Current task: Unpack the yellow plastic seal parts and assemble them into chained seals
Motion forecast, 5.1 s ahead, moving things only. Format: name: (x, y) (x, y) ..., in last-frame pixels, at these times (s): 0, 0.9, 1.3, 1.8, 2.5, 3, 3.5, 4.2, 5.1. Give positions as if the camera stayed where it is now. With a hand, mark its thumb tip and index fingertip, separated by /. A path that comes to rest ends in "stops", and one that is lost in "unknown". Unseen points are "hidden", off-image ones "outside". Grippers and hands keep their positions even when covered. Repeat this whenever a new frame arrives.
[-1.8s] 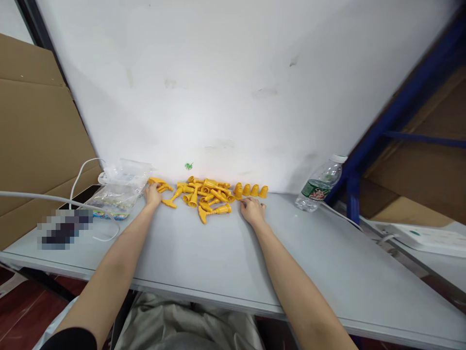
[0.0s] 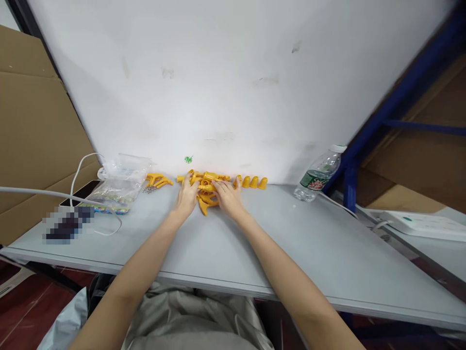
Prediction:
yellow T-handle with metal spiral: (192, 179) (197, 191) (197, 192) (197, 191) (195, 190) (177, 181) (167, 180) (156, 172) (154, 176)
yellow flared plastic sleeve: (208, 181) (211, 191) (212, 192) (211, 191) (212, 189) (256, 186) (255, 191) (250, 193) (250, 194)
left hand: (196, 189)/(200, 186) (200, 194)/(200, 186) (201, 195)/(200, 185) (200, 194)/(200, 184) (197, 193)/(198, 183) (181, 183)/(180, 182) (173, 184)/(171, 176) (158, 186)/(164, 176) (160, 188)/(165, 184)
right hand: (215, 191)/(209, 182) (214, 193)/(209, 187) (214, 193)/(212, 189) (214, 192)/(211, 190) (217, 190)/(212, 188) (252, 186)/(255, 183) (252, 193)/(249, 193) (246, 195)/(243, 192) (247, 195)/(243, 194)

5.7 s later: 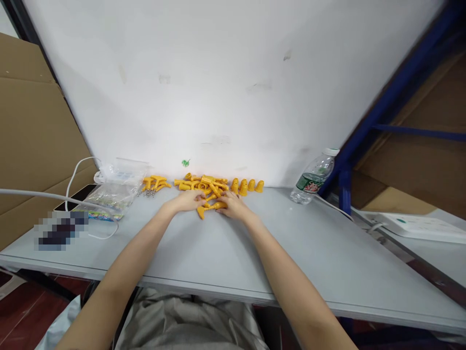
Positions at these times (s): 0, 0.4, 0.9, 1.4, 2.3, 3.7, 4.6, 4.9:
yellow T-handle with metal spiral: (200, 211) (199, 200) (194, 197) (192, 196) (170, 185) (150, 178) hidden hidden
yellow flared plastic sleeve: (219, 205) (214, 195) (211, 195) (219, 191) (259, 196) (257, 197) hidden hidden
left hand: (203, 201)/(205, 199) (205, 203)/(202, 191) (196, 199)/(196, 190) (194, 197)/(193, 190) (179, 191)/(171, 176) (156, 187)/(157, 182) (158, 185)/(156, 179) (157, 186)/(154, 179)
right hand: (216, 208)/(214, 201) (216, 198)/(211, 193) (214, 194)/(209, 191) (226, 189)/(220, 186) (256, 198)/(255, 197) (254, 199)/(250, 199) (245, 190)/(244, 190) (232, 188)/(231, 186)

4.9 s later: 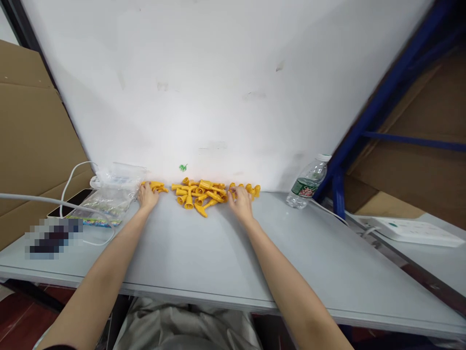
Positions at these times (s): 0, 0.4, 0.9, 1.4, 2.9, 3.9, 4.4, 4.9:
yellow T-handle with metal spiral: hidden hidden hidden (195, 182) (178, 190) (159, 183) (146, 175) (149, 182)
yellow flared plastic sleeve: hidden (206, 184) (205, 185) (217, 171) (261, 188) (260, 196) stops
left hand: (154, 190)/(151, 183) (155, 192)/(151, 184) (156, 195)/(149, 186) (196, 187)/(194, 174) (181, 196)/(180, 193) (182, 191)/(162, 176) (153, 190)/(151, 177) (153, 192)/(154, 185)
right hand: (229, 193)/(228, 190) (212, 189)/(210, 184) (209, 192)/(208, 187) (206, 175)/(211, 174) (257, 192)/(262, 190) (260, 202)/(260, 200) stops

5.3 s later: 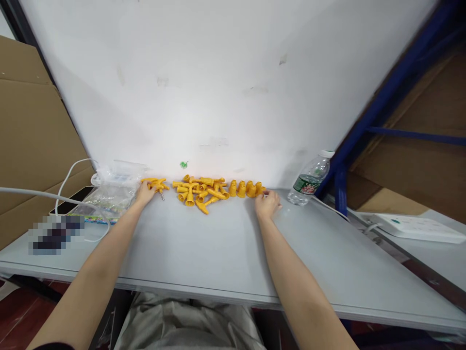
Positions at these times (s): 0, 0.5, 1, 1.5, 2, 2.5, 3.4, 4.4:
yellow flared plastic sleeve: hidden hidden hidden hidden hidden (200, 163) hidden (206, 189)
left hand: (156, 187)/(152, 183) (156, 190)/(155, 185) (157, 191)/(153, 185) (163, 186)/(154, 174) (182, 189)/(179, 175) (196, 181)/(198, 180) (183, 188)/(186, 184) (188, 191)/(190, 182)
right hand: (262, 197)/(261, 193) (257, 193)/(255, 191) (255, 192)/(252, 189) (225, 183)/(222, 175) (226, 180)/(221, 182) (219, 176)/(217, 174) (207, 191)/(207, 186) (211, 194)/(208, 185)

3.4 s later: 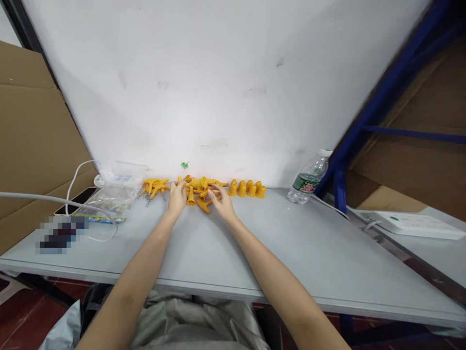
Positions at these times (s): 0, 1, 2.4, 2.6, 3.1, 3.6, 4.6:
yellow T-handle with metal spiral: hidden hidden (195, 198) (194, 194) (191, 193) (171, 183) (161, 173)
yellow flared plastic sleeve: hidden (206, 188) (212, 193) (210, 192) (217, 191) (244, 191) (239, 194)
left hand: (184, 188)/(187, 184) (189, 191)/(191, 183) (204, 199)/(200, 200) (201, 194)/(199, 193) (199, 188)/(194, 188) (179, 183)/(171, 177) (166, 176)/(166, 171)
right hand: (208, 191)/(208, 185) (211, 193)/(209, 185) (222, 192)/(213, 190) (216, 193)/(209, 187) (226, 189)/(218, 184) (241, 190)/(243, 193) (235, 197)/(239, 193)

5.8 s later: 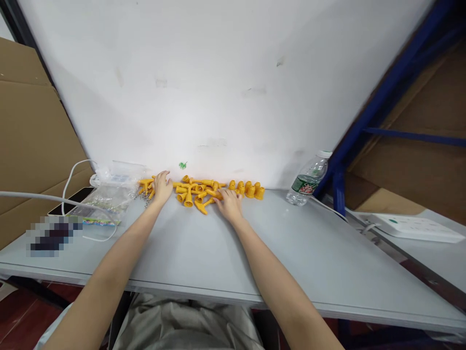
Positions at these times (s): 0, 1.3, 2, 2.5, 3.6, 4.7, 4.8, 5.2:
yellow T-handle with metal spiral: hidden (187, 190) (187, 193) (188, 195) (167, 182) (166, 181) (168, 177) (169, 178)
yellow flared plastic sleeve: hidden (204, 184) (204, 190) (211, 191) (255, 190) (245, 194) stops
left hand: (169, 180)/(172, 173) (188, 183)/(190, 185) (189, 184)/(188, 188) (190, 188)/(190, 191) (174, 183)/(170, 183) (171, 187)/(165, 182) (171, 186)/(165, 179) (167, 191)/(170, 181)
right hand: (216, 196)/(216, 191) (209, 194)/(201, 184) (208, 193)/(204, 186) (214, 192)/(209, 189) (252, 188)/(255, 188) (243, 192)/(244, 194) stops

